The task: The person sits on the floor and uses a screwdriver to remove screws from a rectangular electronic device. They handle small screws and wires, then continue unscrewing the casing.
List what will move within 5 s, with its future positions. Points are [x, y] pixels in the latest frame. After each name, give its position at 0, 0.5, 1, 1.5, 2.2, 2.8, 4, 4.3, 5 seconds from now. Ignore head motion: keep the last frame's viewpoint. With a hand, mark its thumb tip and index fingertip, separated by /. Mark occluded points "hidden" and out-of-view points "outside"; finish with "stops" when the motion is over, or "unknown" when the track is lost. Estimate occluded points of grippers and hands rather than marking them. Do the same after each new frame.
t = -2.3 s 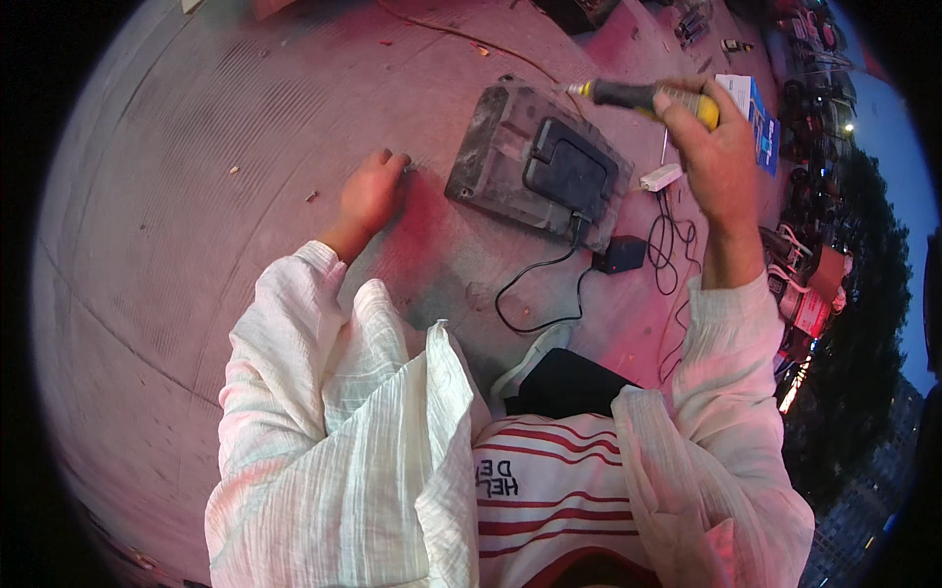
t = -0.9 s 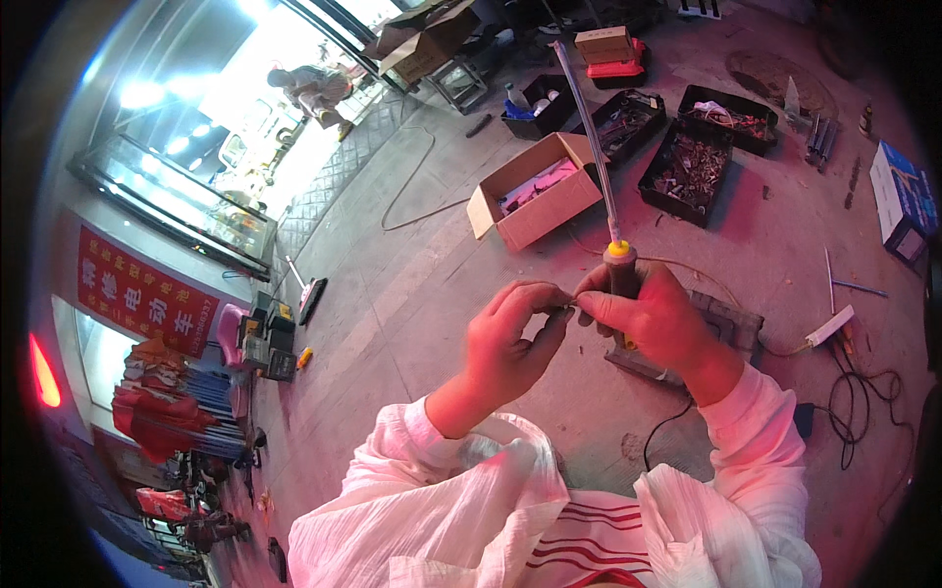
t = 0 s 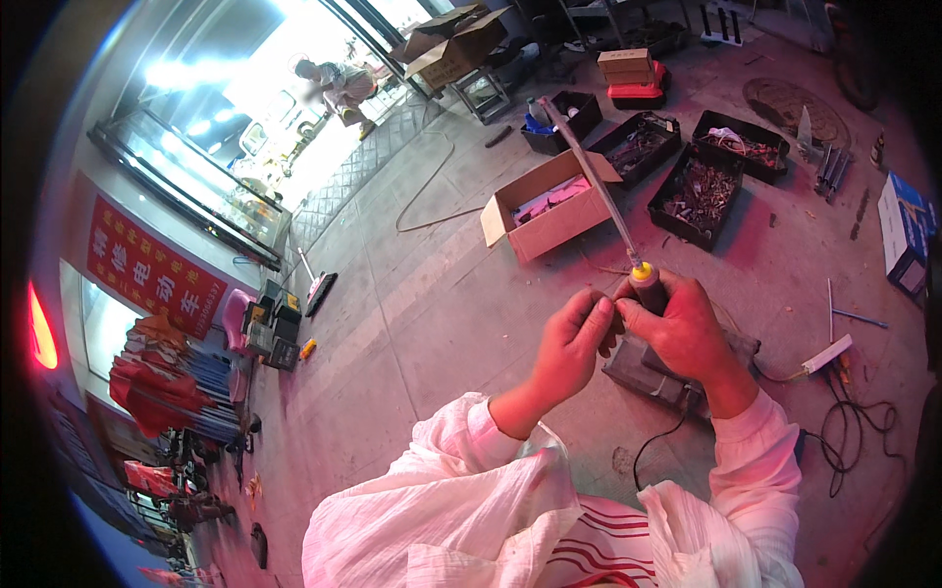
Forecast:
yellow and black screwdriver: [642, 270] [632, 272] [625, 282] [624, 283] [616, 280] [610, 285] [610, 350] [624, 371] [609, 385]
small metal screw: [596, 306] [610, 304] hidden hidden [606, 306] [603, 311] hidden hidden [568, 331]
left hand: [603, 302]/[616, 314] [598, 301]/[610, 315] [595, 297]/[606, 332] [603, 301]/[610, 322] [595, 301]/[607, 311] [591, 308]/[607, 316] [590, 329]/[600, 332] [592, 323]/[604, 324] [563, 329]/[569, 330]
right hand: [626, 303]/[625, 302] [625, 302]/[627, 292] [623, 311]/[631, 300] [625, 311]/[631, 296] [620, 310]/[624, 292] [620, 316]/[621, 293] [606, 374]/[622, 359] [620, 403]/[633, 374] [612, 406]/[623, 383]

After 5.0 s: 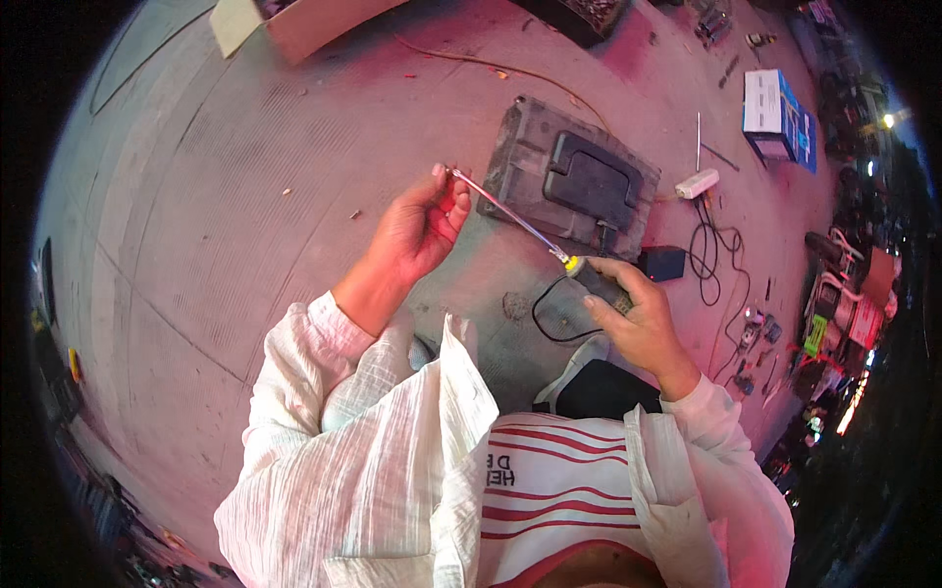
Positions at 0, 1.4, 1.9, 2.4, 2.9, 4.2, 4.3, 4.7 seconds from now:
yellow and black screwdriver: [571, 265] [573, 220] [561, 214] [556, 213] [539, 210] [553, 222] stops
small metal screw: [450, 171] [507, 210] [502, 212] [497, 210] [498, 209] hidden hidden hidden
left hand: [438, 168]/[450, 168] [507, 205]/[501, 221] [502, 210]/[490, 217] [505, 216]/[495, 208] [505, 216]/[493, 207] [448, 191]/[464, 191] [451, 193]/[466, 190] [478, 203]/[483, 205]
right hand: [595, 301]/[598, 262] [630, 248]/[606, 219] [621, 236]/[590, 208] [614, 238]/[593, 218] [589, 235]/[572, 215] [578, 237]/[589, 220] stops

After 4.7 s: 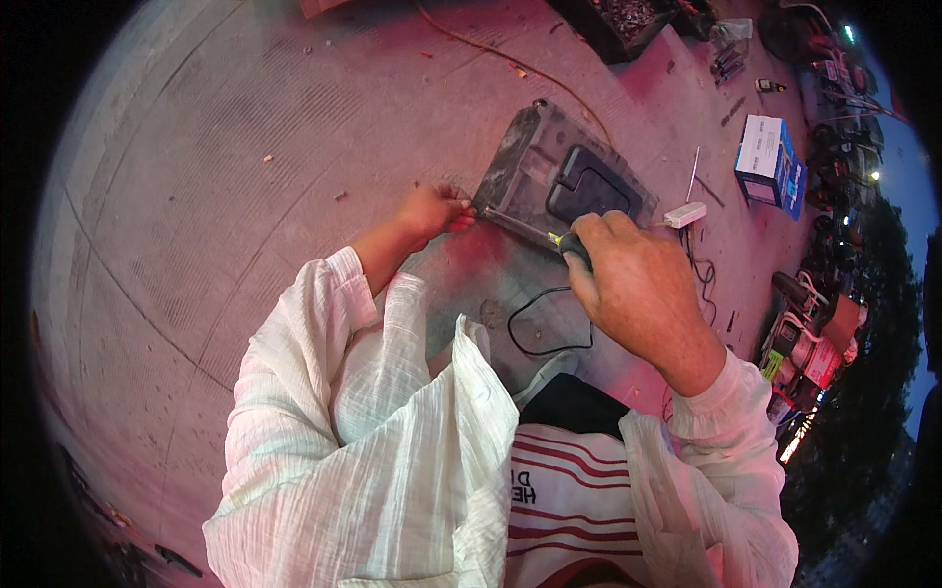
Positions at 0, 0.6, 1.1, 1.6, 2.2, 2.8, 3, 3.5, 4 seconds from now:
yellow and black screwdriver: [559, 240] [557, 243] [566, 284] [565, 286] [587, 301] hidden hidden hidden hidden
dusty black battery case with handle: [565, 178] [567, 178] [567, 202] [570, 198] [607, 212] [617, 218] [615, 215] [656, 241] [633, 235]
left hand: [466, 201]/[471, 203] [479, 207]/[476, 211] [484, 244]/[487, 245] [485, 240]/[486, 242] [484, 263]/[483, 262] [466, 264]/[468, 262] [472, 274]/[474, 269] [490, 280]/[487, 273] [482, 266]/[485, 262]
right hand: [585, 262]/[596, 242] [582, 263]/[598, 252] [592, 307]/[604, 292] [594, 309]/[605, 294] [611, 341]/[621, 311] [621, 344]/[621, 328] [624, 351]/[623, 342] [623, 350]/[632, 342] [609, 370]/[632, 352]

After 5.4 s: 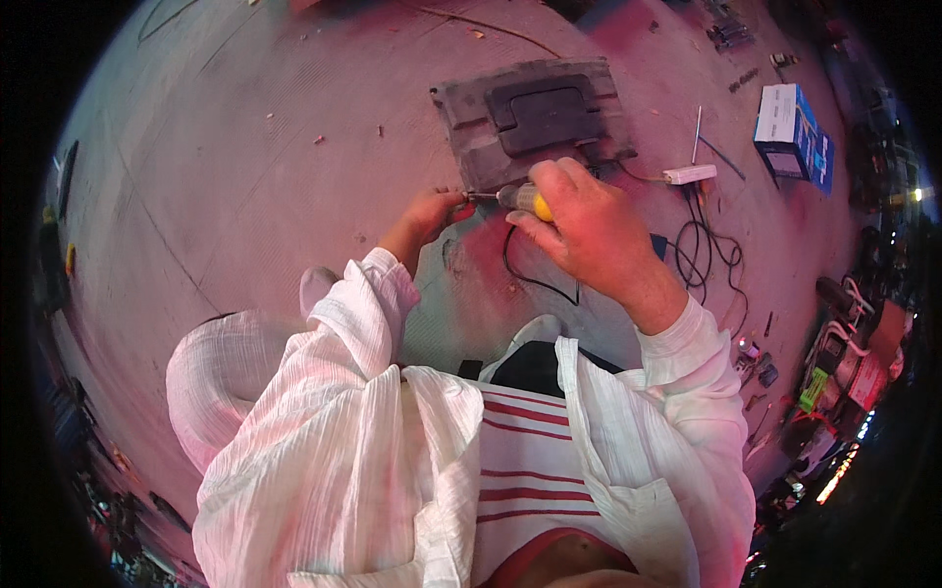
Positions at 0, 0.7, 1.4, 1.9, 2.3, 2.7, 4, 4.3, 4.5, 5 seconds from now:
right hand: [534, 219]/[542, 184] [523, 216]/[529, 171] [524, 216]/[540, 172] [521, 226]/[528, 177] [518, 227]/[531, 180] [525, 220]/[534, 176] [521, 224]/[524, 180] [510, 227]/[524, 178] [527, 220]/[535, 178] [502, 226]/[510, 185]

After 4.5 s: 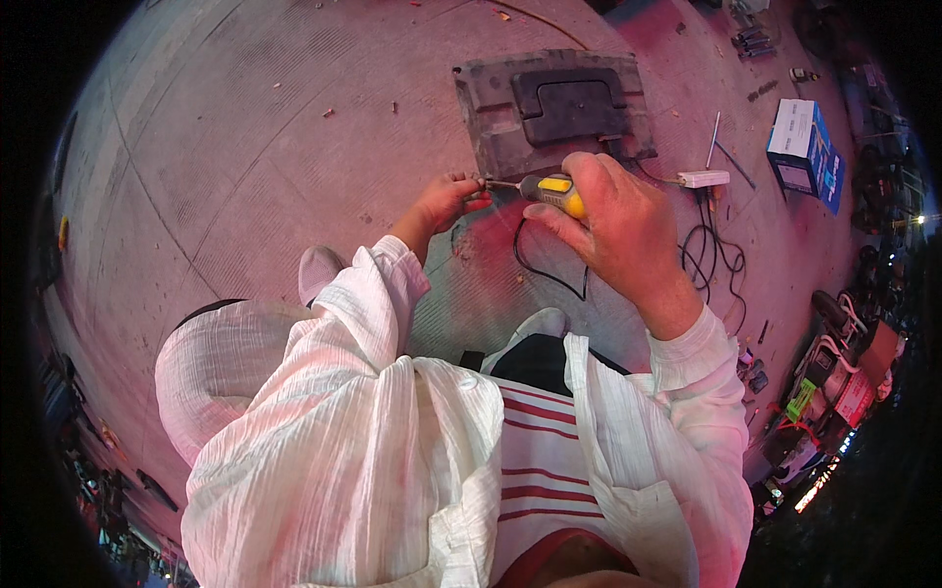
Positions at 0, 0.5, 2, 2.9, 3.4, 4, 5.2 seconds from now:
left hand: [482, 180]/[485, 182] [478, 181]/[482, 183] [468, 184]/[478, 184] [467, 176]/[480, 180] [481, 176]/[490, 181] [475, 153]/[486, 160] [496, 166]/[497, 178]
right hand: [557, 216]/[571, 174] [533, 221]/[548, 180] [532, 210]/[553, 180] [534, 224]/[554, 192] [537, 223]/[543, 188] [525, 223]/[541, 200] [539, 216]/[563, 174]

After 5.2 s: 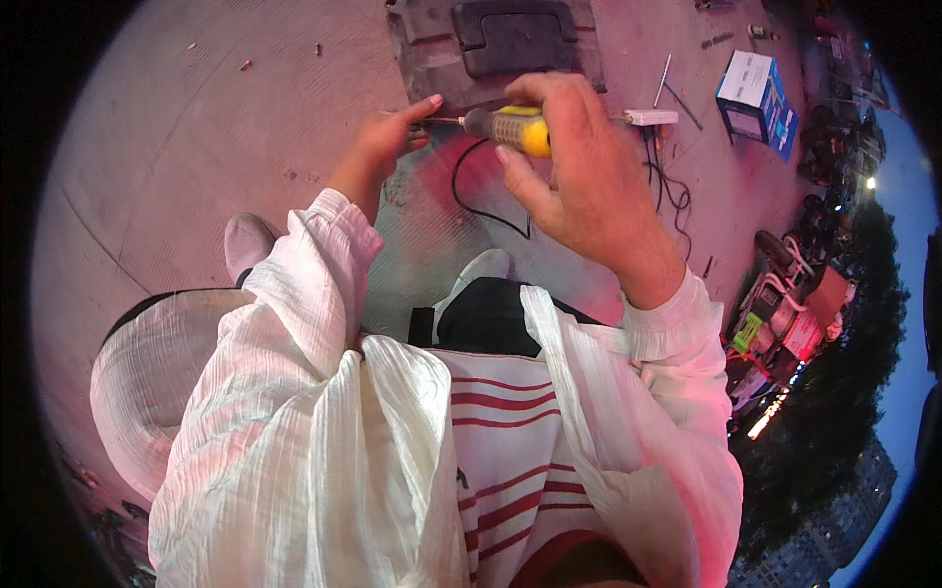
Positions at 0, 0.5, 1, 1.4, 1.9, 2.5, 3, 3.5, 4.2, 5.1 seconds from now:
yellow and black screwdriver: [474, 122] [461, 126] [477, 122] [456, 115] [481, 119] [467, 117] [462, 114] [480, 119] [498, 122] [455, 123]
left hand: [433, 102]/[433, 116] [401, 92]/[434, 117] [399, 101]/[440, 121] [397, 99]/[438, 121] [398, 100]/[434, 121] [398, 102]/[431, 120] [397, 102]/[427, 120] [393, 102]/[431, 120] [398, 102]/[440, 121] [401, 115]/[434, 125]
right hand: [496, 151]/[525, 103] [506, 154]/[527, 114] [540, 140]/[562, 108] [514, 136]/[540, 93] [535, 142]/[560, 112] [516, 145]/[545, 99] [512, 140]/[545, 103] [529, 139]/[565, 117] [560, 134]/[580, 116] [510, 157]/[531, 111]

